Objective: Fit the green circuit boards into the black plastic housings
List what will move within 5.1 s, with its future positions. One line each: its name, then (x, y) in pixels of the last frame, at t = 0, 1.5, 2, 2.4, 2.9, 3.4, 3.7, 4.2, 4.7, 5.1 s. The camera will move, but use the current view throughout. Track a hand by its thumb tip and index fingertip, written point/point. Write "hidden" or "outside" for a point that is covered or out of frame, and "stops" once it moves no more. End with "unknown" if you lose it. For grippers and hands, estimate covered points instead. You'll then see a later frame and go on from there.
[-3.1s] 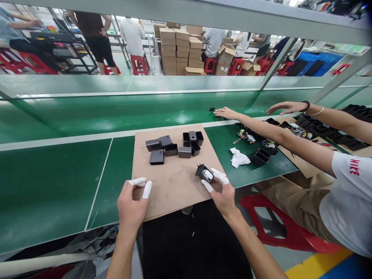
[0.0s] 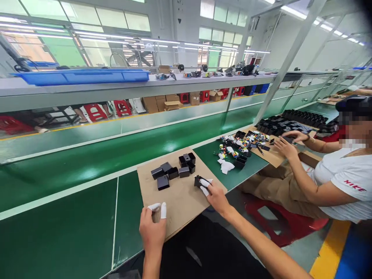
black charger housing with board and plug cap fitted: (201, 182) (206, 169) (196, 134) (171, 142) stops
black plastic housing: (173, 173) (173, 173) (173, 173) (173, 173) (176, 165) (169, 169) (176, 186) (186, 194) (186, 204) (186, 204)
green circuit board with white pad and plug cap: hidden hidden hidden hidden (222, 158) (219, 155) (208, 154) (194, 181) (201, 182) (194, 191)
right hand: (203, 187)/(201, 186) (208, 173)/(205, 168) (197, 137)/(197, 136) (200, 145)/(200, 142) (227, 159)/(222, 156) (218, 159)/(220, 155) (211, 149)/(203, 156) (201, 189)/(195, 167) (211, 196)/(194, 174) (204, 205)/(190, 181)

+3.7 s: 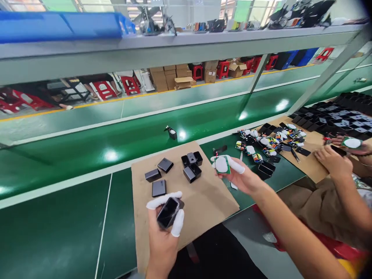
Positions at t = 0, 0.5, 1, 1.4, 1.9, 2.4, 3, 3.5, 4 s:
black plastic housing: (169, 213) (182, 232) (177, 262) (178, 261) (178, 262) (177, 260) (178, 258) (183, 247) (183, 244)
green circuit board with white pad and plug cap: (221, 164) (192, 235) (205, 249) (188, 269) (181, 267) (176, 266) (179, 261) (183, 241) (182, 227)
left hand: (179, 208)/(167, 200) (190, 244)/(173, 212) (149, 273)/(179, 236) (156, 265)/(178, 236) (163, 266)/(182, 234) (162, 263)/(180, 232) (165, 260)/(181, 230) (171, 247)/(186, 220) (187, 249)/(170, 223)
right hand: (227, 160)/(212, 163) (203, 259)/(197, 205) outside/(194, 220) outside/(184, 243) outside/(177, 241) outside/(170, 244) (189, 274)/(174, 243) (190, 254)/(180, 220) (193, 258)/(187, 218)

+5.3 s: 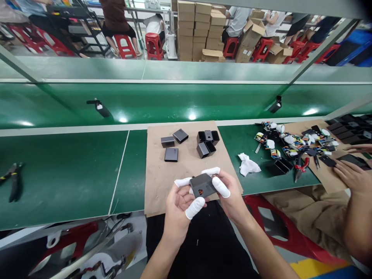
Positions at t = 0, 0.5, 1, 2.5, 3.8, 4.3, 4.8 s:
black plastic housing: (203, 186) (211, 181) (222, 166) (223, 177) (207, 179) (222, 177) (218, 175)
green circuit board with white pad and plug cap: hidden (212, 176) (227, 164) (228, 175) (212, 176) hidden hidden
left hand: (202, 195)/(193, 182) (208, 190)/(200, 170) (191, 178)/(186, 170) (190, 177)/(189, 173) stops
right hand: (211, 179)/(204, 175) (216, 186)/(215, 174) (223, 175)/(224, 168) (225, 184)/(223, 177) (210, 184)/(212, 176) (227, 178)/(225, 174) (220, 182)/(220, 174)

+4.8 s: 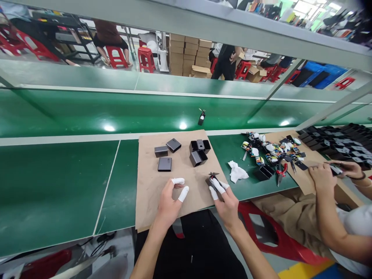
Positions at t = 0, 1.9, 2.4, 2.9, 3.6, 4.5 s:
black plastic housing: (212, 183) (213, 179) (214, 182) (210, 180) (261, 175) (209, 185)
right hand: (214, 190)/(214, 182) (210, 184)/(211, 176) (212, 188)/(210, 178) (211, 188)/(207, 180) (266, 183)/(245, 172) (211, 185)/(210, 176)

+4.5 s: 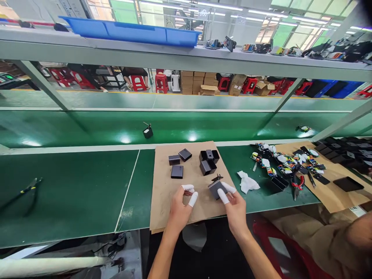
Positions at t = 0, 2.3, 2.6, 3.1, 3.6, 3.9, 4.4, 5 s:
black plastic housing: (217, 189) (151, 132) stops
black plastic housing: (205, 167) (205, 167) (206, 166) (193, 178) (216, 224) (186, 209) (149, 231) (174, 250)
green circuit board with white pad and plug cap: hidden hidden (280, 157) (272, 156) (275, 156) (202, 186) (153, 230) (208, 210)
left hand: (195, 192)/(193, 190) (214, 187)/(217, 179) (208, 172)/(210, 163) (196, 170)/(191, 170) (229, 220)/(221, 214) (205, 210)/(192, 198) (160, 229)/(162, 218) (186, 251)/(168, 231)
right hand: (219, 190)/(219, 182) outside/(330, 221) (298, 200)/(287, 207) (263, 161)/(270, 157) (268, 156)/(265, 150) (205, 195)/(203, 179) (173, 236)/(165, 208) (227, 213)/(217, 189)

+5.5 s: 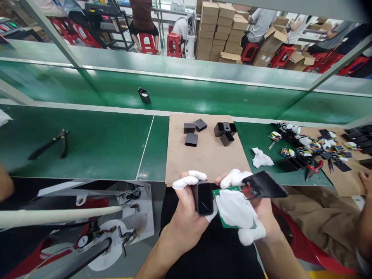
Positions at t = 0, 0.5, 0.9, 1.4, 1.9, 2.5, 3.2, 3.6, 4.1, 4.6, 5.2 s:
black plastic housing: (204, 198) (205, 199) (204, 197) (204, 198) (204, 197) (204, 197) (218, 176) (222, 177) (205, 170) (193, 186) (197, 205)
green circuit board with white pad and plug cap: (235, 208) (221, 201) (215, 199) (213, 200) (209, 198) (204, 181) hidden hidden (202, 166) (207, 183) (215, 204)
left hand: (214, 202)/(198, 186) (218, 208)/(204, 187) (215, 207)/(204, 187) (225, 208)/(205, 187) (222, 206)/(205, 184) (203, 179)/(200, 184) (225, 183)/(218, 175) (230, 185)/(221, 175) (207, 176)/(194, 168) (205, 196)/(195, 175) (206, 211)/(200, 191)
right hand: (241, 248)/(234, 183) (215, 237)/(221, 187) (210, 227)/(218, 187) (208, 224)/(215, 189) (201, 223)/(211, 184) (209, 221)/(218, 175) (222, 163)/(217, 158) (225, 165)/(222, 158) (214, 180)/(214, 160) (202, 205)/(201, 172) (210, 225)/(207, 192)

